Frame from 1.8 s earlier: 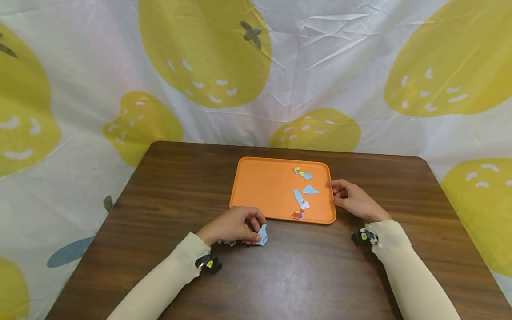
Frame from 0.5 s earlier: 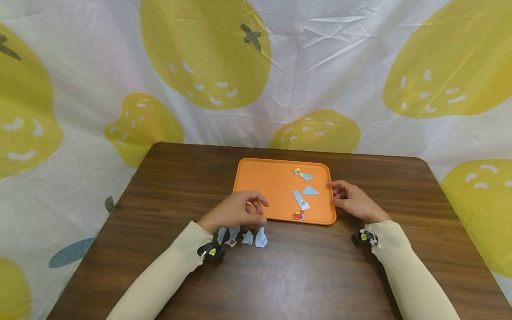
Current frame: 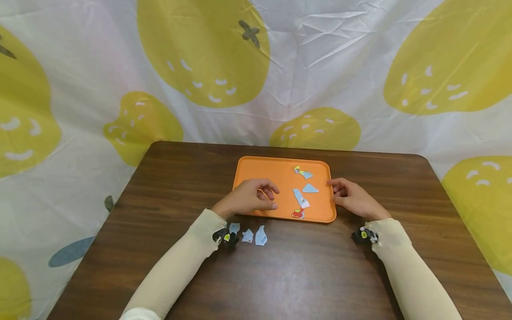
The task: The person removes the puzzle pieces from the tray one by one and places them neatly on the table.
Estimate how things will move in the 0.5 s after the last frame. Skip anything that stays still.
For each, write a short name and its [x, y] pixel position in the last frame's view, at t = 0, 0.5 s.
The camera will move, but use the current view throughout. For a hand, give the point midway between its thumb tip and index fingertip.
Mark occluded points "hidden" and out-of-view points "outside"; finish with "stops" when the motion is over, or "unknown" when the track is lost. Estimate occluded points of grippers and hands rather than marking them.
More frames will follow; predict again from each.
left hand: [279, 197] [294, 195]

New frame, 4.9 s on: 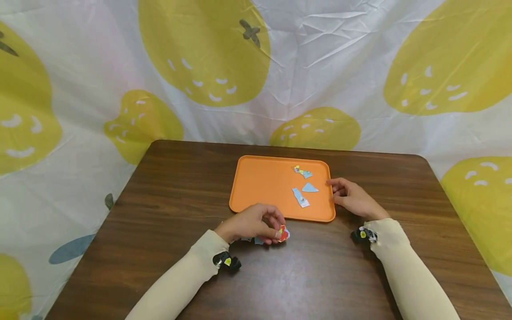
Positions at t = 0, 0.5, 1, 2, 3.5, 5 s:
left hand: [284, 227] [277, 230] [276, 228] [276, 197] [300, 187] [302, 199]

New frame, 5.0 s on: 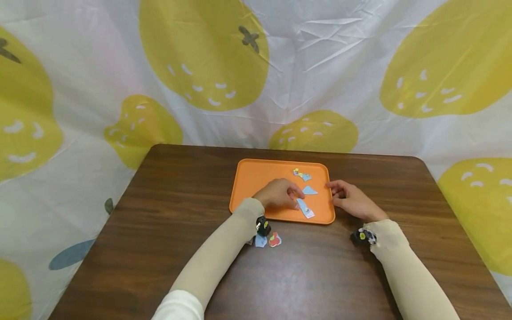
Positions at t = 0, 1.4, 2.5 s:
long blue and white puzzle piece: [305, 208] [301, 193] [302, 200]

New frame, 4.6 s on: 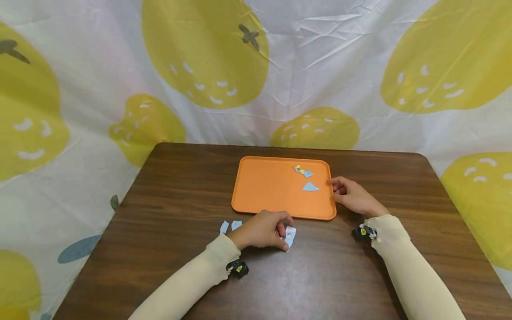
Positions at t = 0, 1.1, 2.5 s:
left hand: [292, 233] [298, 203] [302, 160]

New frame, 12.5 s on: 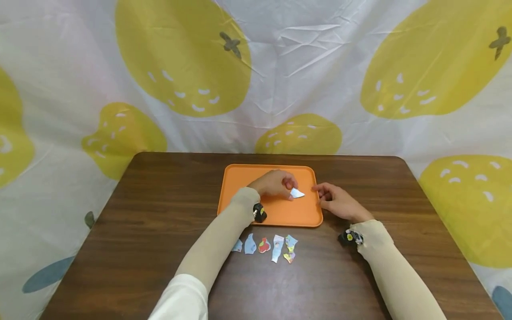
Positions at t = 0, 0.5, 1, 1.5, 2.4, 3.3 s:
light blue triangular puzzle piece: [296, 193] [294, 193] [294, 190] [292, 194] [299, 216] [305, 242]
left hand: [296, 192] [293, 189] [295, 186] [295, 190] [299, 211] [304, 236]

